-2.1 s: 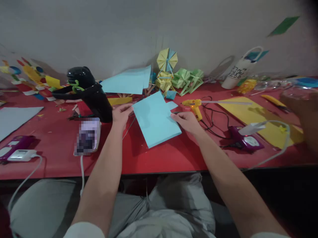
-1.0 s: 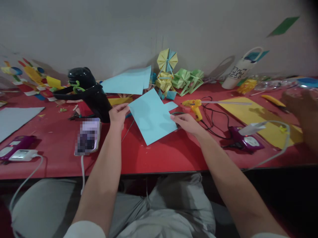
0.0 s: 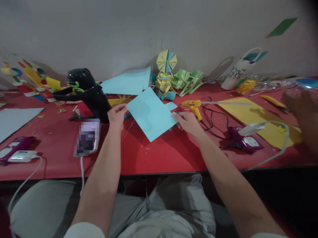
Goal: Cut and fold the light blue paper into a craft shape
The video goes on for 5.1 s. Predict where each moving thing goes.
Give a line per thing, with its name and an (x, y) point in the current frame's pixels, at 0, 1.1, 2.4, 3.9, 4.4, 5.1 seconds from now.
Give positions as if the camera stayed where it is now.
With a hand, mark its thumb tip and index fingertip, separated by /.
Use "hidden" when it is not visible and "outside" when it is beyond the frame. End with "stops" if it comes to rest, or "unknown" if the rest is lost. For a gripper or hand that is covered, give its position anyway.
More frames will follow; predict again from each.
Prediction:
light blue paper sheet: (152, 114) (155, 123) (144, 123) (160, 129) (164, 111) (149, 113)
left hand: (128, 107)/(126, 104) (132, 104)/(137, 109) (128, 109)/(130, 109) (141, 119)/(142, 120) (139, 112)/(139, 111) (142, 103)/(139, 105)
right hand: (172, 114)/(177, 123) (178, 113)/(177, 114) (182, 116)/(182, 119) (170, 109)/(165, 112) (190, 97)/(185, 100) (160, 117)/(159, 107)

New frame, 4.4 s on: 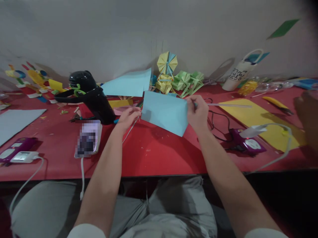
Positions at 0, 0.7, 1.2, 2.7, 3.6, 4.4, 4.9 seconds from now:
light blue paper sheet: (164, 112) (150, 115) (153, 111) (150, 136) (148, 138) stops
left hand: (140, 113)/(140, 112) (142, 105)/(139, 107) (145, 108)/(148, 121) (144, 123)/(147, 120) (144, 124)/(147, 120) (144, 124)/(146, 119) (144, 124)/(146, 124)
right hand: (190, 99)/(186, 102) (161, 119)/(159, 109) unknown

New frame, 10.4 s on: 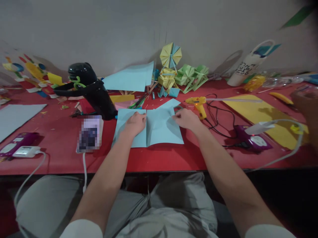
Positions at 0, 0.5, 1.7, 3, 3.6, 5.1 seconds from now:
light blue paper sheet: (148, 128) (147, 128) (147, 124) (147, 119) (148, 117) (164, 112)

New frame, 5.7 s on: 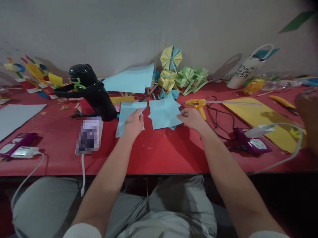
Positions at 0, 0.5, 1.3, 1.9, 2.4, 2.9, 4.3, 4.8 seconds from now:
light blue paper sheet: (164, 112) (160, 106) (158, 115) (161, 117) (158, 114) (160, 115) (163, 122) (163, 122)
left hand: (142, 115)/(142, 110) (144, 107)/(142, 105) (148, 109)/(150, 111) (153, 113)/(149, 108) (151, 111)/(146, 108) (148, 110)/(142, 105) (151, 110)/(146, 108) (146, 108)/(143, 105)
right hand: (177, 117)/(181, 118) (171, 119)/(173, 116) (164, 118)/(157, 113) (172, 106)/(164, 114) (164, 113)/(166, 114) (165, 114)/(166, 111) (166, 112)/(167, 112) (166, 112)/(167, 110)

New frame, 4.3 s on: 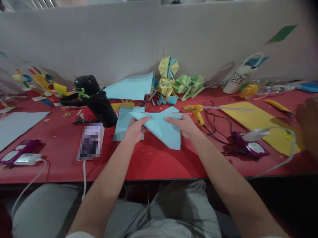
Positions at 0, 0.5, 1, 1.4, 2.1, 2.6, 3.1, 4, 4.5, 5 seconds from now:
left hand: (151, 116)/(146, 114) (146, 114)/(143, 111) (144, 113)/(142, 110) (140, 112)/(138, 107) (137, 109)/(135, 107) (135, 107)/(134, 106) (135, 108)/(135, 106) (149, 113)/(149, 112) (149, 113)/(148, 120) (143, 112)/(142, 118)
right hand: (165, 118)/(166, 117) (165, 117)/(166, 116) (167, 116)/(167, 114) (167, 116)/(168, 115) (168, 116)/(167, 114) (167, 116)/(167, 114) (167, 117)/(168, 113) (169, 115)/(170, 113) (169, 113)/(170, 112) (166, 116)/(167, 115)

